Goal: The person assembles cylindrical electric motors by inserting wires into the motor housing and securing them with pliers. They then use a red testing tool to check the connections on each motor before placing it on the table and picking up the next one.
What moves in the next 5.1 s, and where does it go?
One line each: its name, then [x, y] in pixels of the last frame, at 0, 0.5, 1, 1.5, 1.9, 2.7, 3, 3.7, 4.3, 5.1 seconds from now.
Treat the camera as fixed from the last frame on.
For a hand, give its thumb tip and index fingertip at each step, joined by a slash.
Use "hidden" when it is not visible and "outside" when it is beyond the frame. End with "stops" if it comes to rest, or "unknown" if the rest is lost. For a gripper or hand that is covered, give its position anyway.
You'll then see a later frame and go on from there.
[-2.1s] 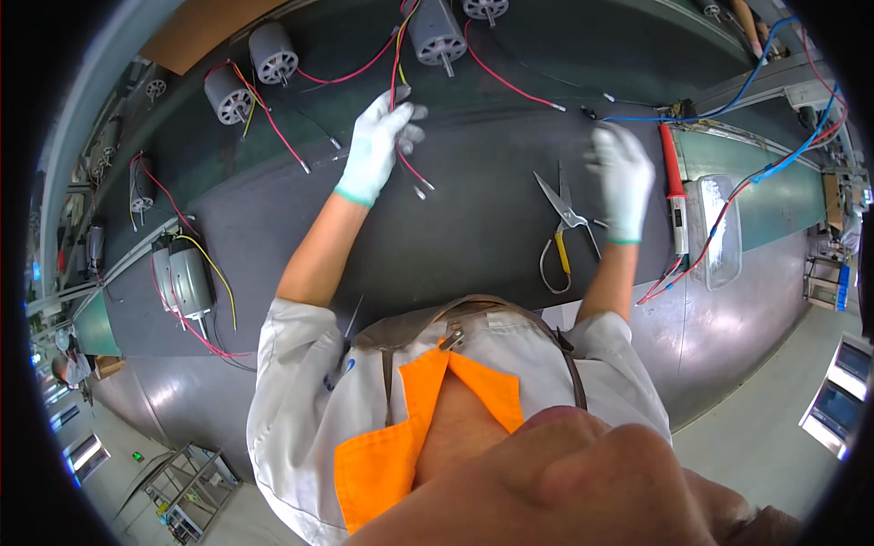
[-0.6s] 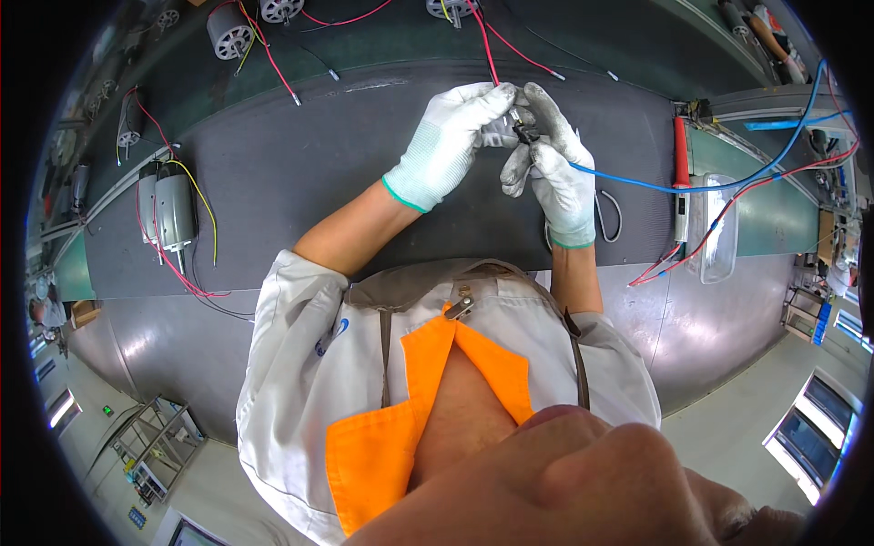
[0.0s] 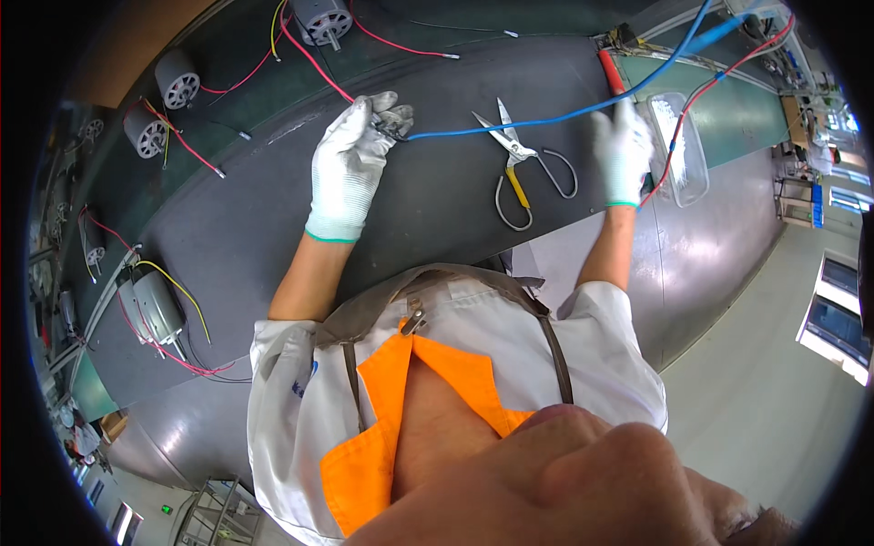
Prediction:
gray cylindrical motor with wires: [178, 79] [178, 79] [178, 79] [178, 79] [178, 79] [207, 29] [216, 63] [303, 234] [291, 255] [356, 256]
red test probe: [616, 85] [432, 54] [467, 64] [596, 88] stops
black test clip with blue cable: [391, 132] [413, 133] [410, 136] [457, 167] [487, 128] [531, 73] [546, 57] stops
red and black motor lead wires: [321, 71] [282, 90] [298, 72] [309, 76] [261, 171] stops
left hand: [358, 101]/[386, 97] [359, 106]/[389, 96] [373, 106]/[401, 101] [375, 83]/[396, 98] [233, 119]/[216, 115] [183, 172]/[184, 163] [178, 129]/[187, 117] [272, 267]/[275, 251] [242, 237]/[257, 269] [329, 207]/[335, 214]
right hand: [595, 116]/[610, 96] [491, 74]/[482, 51] [511, 79]/[514, 66] [545, 155]/[511, 129] [276, 81]/[265, 56] [235, 30]/[218, 6] [235, 83]/[233, 49] [305, 192]/[251, 192] [321, 376]/[290, 376] [668, 110]/[670, 103]

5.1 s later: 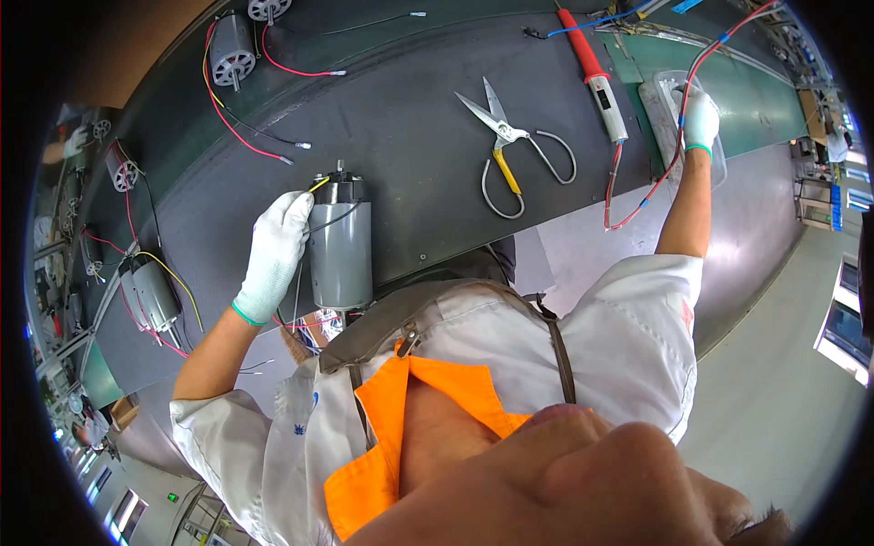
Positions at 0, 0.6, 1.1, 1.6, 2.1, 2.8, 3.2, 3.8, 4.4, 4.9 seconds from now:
gray cylindrical motor with wires: [340, 246] [346, 243] [331, 258] [335, 259] [334, 263] [352, 262] [363, 265] [380, 248] [379, 260] [360, 258]
scissors with yellow handle: [507, 134] [507, 134] [507, 134] [507, 134] [507, 134] [507, 134] [507, 134] [507, 134] [507, 134] [520, 157]
white cable tie: hidden [650, 96] [331, 254] [324, 213] [317, 194] [372, 179] [387, 174] [404, 165] [402, 141] [400, 117]
left hand: [307, 195]/[318, 202] [329, 197]/[309, 232] [310, 190]/[306, 240] [320, 184]/[319, 204] [315, 186]/[325, 189] [354, 199]/[359, 190] [375, 188]/[380, 179] [368, 207]/[370, 190] [363, 232]/[366, 209] [386, 185]/[394, 170]
right hand: [680, 92]/[682, 86] [662, 87]/[653, 72] [367, 245]/[350, 240] [358, 249]/[344, 240] [363, 245]/[334, 231] [382, 179]/[376, 137] [383, 182]/[368, 162] [426, 134]/[422, 132] [352, 130]/[344, 146] [528, 221]/[537, 177]

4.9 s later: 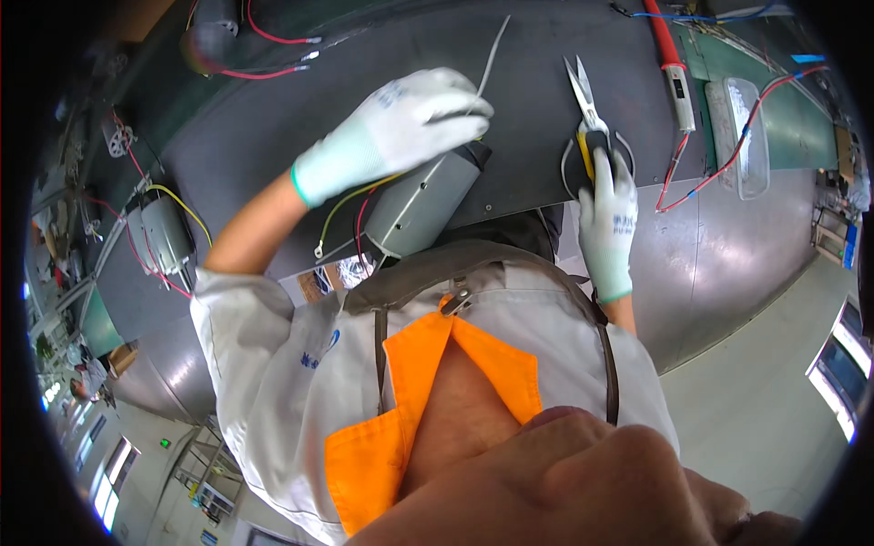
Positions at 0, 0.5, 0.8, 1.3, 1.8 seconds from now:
scissors with yellow handle: [593, 123] [552, 158] [515, 149] [574, 116] [572, 102]
white cable tie: [492, 57] [469, 98] [469, 100] hidden hidden
left hand: [466, 125]/[475, 111] [485, 60]/[508, 49] [485, 59]/[513, 51] [362, 225]/[342, 156] outside
right hand: [588, 187]/[605, 146] [540, 204]/[548, 138] [507, 197]/[527, 130] [551, 157]/[556, 124] outside

